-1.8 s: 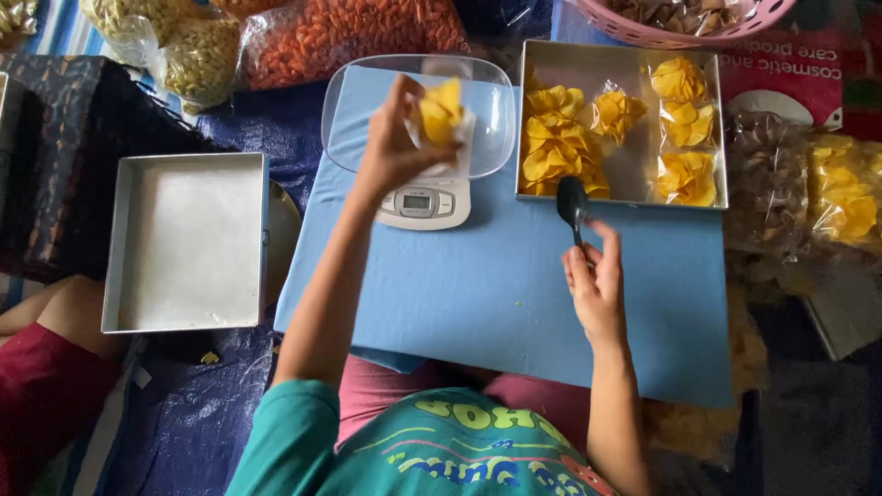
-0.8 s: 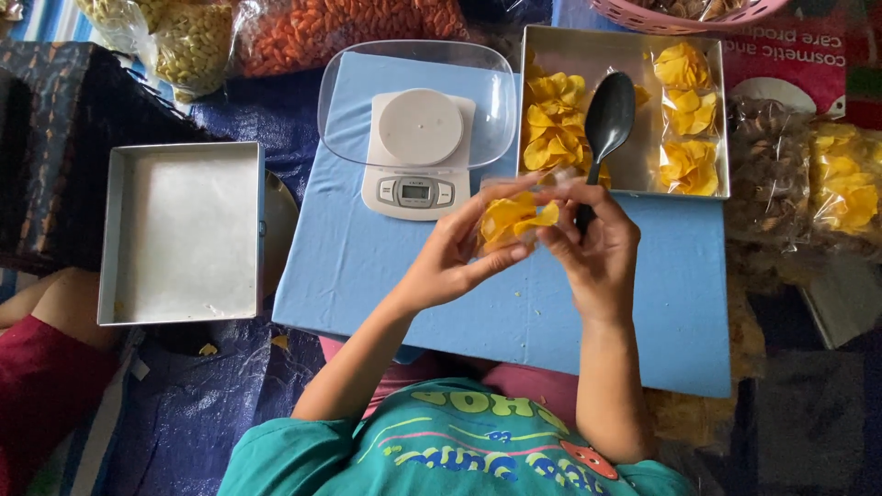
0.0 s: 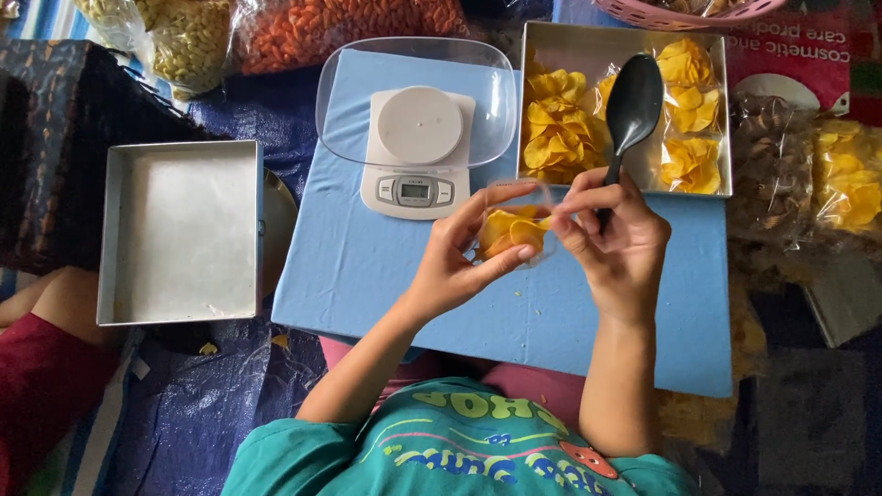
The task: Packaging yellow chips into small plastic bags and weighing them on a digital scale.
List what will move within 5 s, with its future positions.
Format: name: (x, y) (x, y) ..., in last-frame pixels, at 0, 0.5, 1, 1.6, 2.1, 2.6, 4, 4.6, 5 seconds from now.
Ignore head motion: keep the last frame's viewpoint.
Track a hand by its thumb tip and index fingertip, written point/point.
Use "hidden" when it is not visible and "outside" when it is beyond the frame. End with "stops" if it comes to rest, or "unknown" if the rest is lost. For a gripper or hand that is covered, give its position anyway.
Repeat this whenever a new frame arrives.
small clear bag of yellow chips: (513, 231) (512, 224) (509, 229) (513, 223) (525, 232) (520, 246) (525, 247) (519, 247) (526, 256)
black plastic spoon: (626, 130) (637, 138) (579, 167) (613, 115) (555, 120) (520, 148) (522, 140) (531, 132) (533, 140)
left hand: (539, 254)/(535, 178) (536, 250)/(529, 185) (542, 254)/(518, 187) (542, 258)/(519, 180) (531, 264)/(539, 191) (538, 280)/(542, 202) (505, 217)/(546, 205) (552, 267)/(552, 226) (542, 251)/(557, 209)
right hand: (546, 214)/(560, 207) (560, 214)/(559, 213) (571, 197)/(574, 215) (538, 215)/(545, 199) (557, 221)/(548, 207) (556, 242)/(564, 233) (541, 238)/(543, 218) (542, 240)/(544, 228) (547, 232)/(552, 228)

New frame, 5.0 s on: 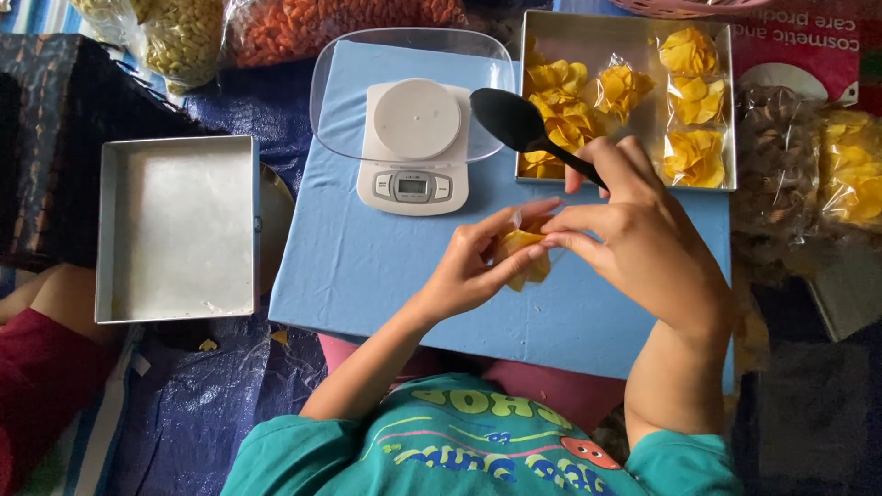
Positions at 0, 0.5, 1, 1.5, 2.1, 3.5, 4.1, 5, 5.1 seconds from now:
small clear bag of yellow chips: (524, 255) (518, 253) (514, 259) (504, 259) (502, 258) (529, 274) (544, 284) (535, 240) (540, 235)
black plastic spoon: (531, 135) (527, 139) (522, 161) (517, 170) (686, 137) (606, 140) (628, 135) (630, 125) (636, 122)
left hand: (540, 250)/(555, 207) (529, 230)/(548, 212) (521, 223)/(538, 208) (524, 240)/(522, 254) (502, 217)/(522, 197) (528, 249)/(536, 229) (510, 291)/(523, 305) (536, 302)/(506, 247) (534, 324)/(501, 209)
right hand: (545, 231)/(551, 226) (548, 196)/(551, 203) (540, 206)/(529, 191) (533, 222)/(535, 218) (658, 190)/(656, 210) (552, 239)/(562, 226) (589, 258)/(593, 271) (565, 219)/(571, 227) (569, 212)/(574, 222)

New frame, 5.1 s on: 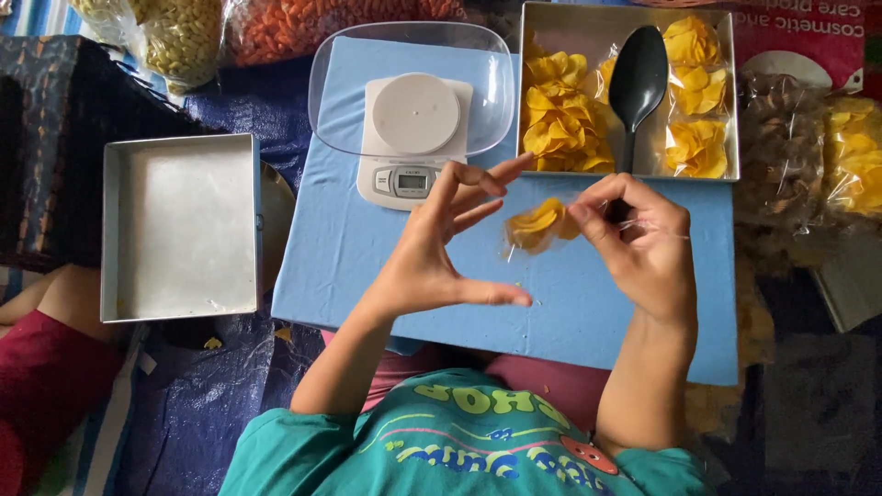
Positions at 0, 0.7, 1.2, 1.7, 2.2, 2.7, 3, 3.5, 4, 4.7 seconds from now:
small clear bag of yellow chips: (540, 226) (537, 217) (535, 223) (539, 239) (544, 238) (539, 242) (536, 254) (528, 260) (642, 97) (642, 97)
black plastic spoon: (635, 110) (615, 116) (607, 118) (587, 129) (599, 122) (613, 128) (607, 138) (566, 175) (775, 89) (553, 225)
left hand: (534, 315)/(499, 200) (522, 222)/(502, 209) (503, 214)/(504, 221) (512, 234)/(506, 256) (533, 244)/(511, 258) (517, 239)/(518, 205) (513, 243)/(516, 241) (488, 238)/(501, 241) (458, 233)/(480, 221) (507, 268)/(506, 269)
right hand: (568, 203)/(574, 213) (564, 193)/(568, 210) (564, 199)/(569, 214) (570, 210)/(573, 230) (580, 219)/(585, 242) (569, 236)/(575, 249) (564, 253)/(576, 265) (558, 253)/(553, 262) (703, 137)/(677, 125) (504, 268)/(482, 232)

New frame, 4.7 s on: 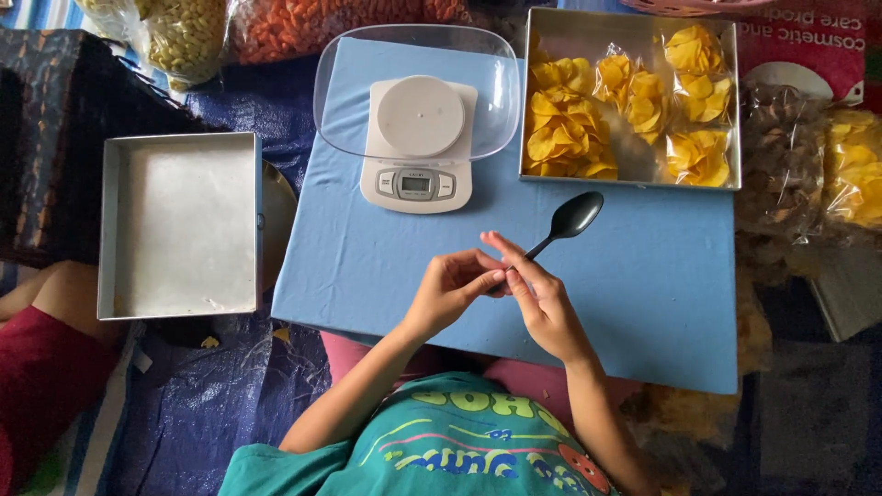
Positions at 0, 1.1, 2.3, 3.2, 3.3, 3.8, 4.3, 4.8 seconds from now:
black plastic spoon: (558, 231) (601, 232) (592, 231) (590, 230) (591, 229) (590, 230) stops
left hand: (510, 273)/(509, 274) (185, 370)/(135, 376) (365, 392)/(357, 357) (411, 405)/(430, 408) (413, 408)/(431, 406) (398, 415)/(392, 419) (412, 411)/(416, 414) (424, 411)/(415, 409)
right hand: (508, 274)/(487, 238) (570, 281)/(563, 253) (565, 285)/(560, 255) stops

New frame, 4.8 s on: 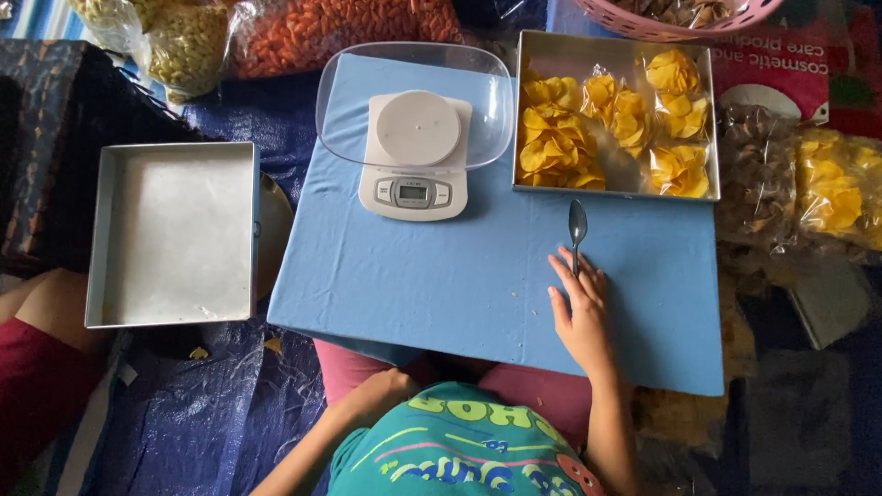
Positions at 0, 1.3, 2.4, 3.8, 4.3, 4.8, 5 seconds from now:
black plastic spoon: (576, 237) (575, 237) (545, 211) (489, 150) (550, 179) (555, 201) (550, 200)
left hand: (421, 417)/(412, 415) (384, 405)/(394, 405) (386, 349)/(411, 337) (397, 349)/(414, 339) stops
right hand: (554, 289)/(549, 259) (555, 288)/(550, 259) (538, 265)/(527, 241) (527, 167)/(521, 150) (587, 208)/(585, 206) (561, 243)/(572, 246) (546, 243)/(562, 240)

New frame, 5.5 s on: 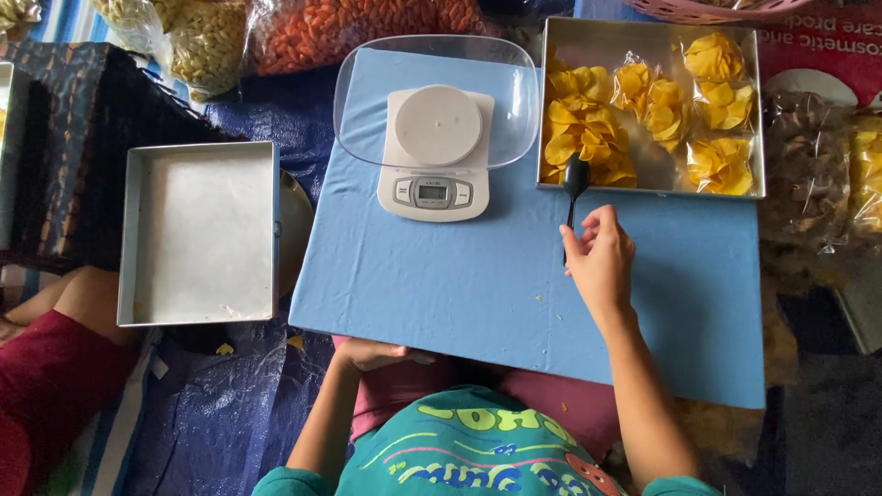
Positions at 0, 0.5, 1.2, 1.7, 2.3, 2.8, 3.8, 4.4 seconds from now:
left hand: (418, 353)/(434, 340) (416, 354)/(433, 340) (427, 351)/(439, 340) (434, 349)/(448, 339) (424, 352)/(440, 333) (430, 355)/(452, 347) (483, 375)/(470, 358) (490, 351)/(481, 349)
right hand: (562, 233)/(584, 231) (600, 210)/(623, 239) (605, 194)/(618, 223) stops

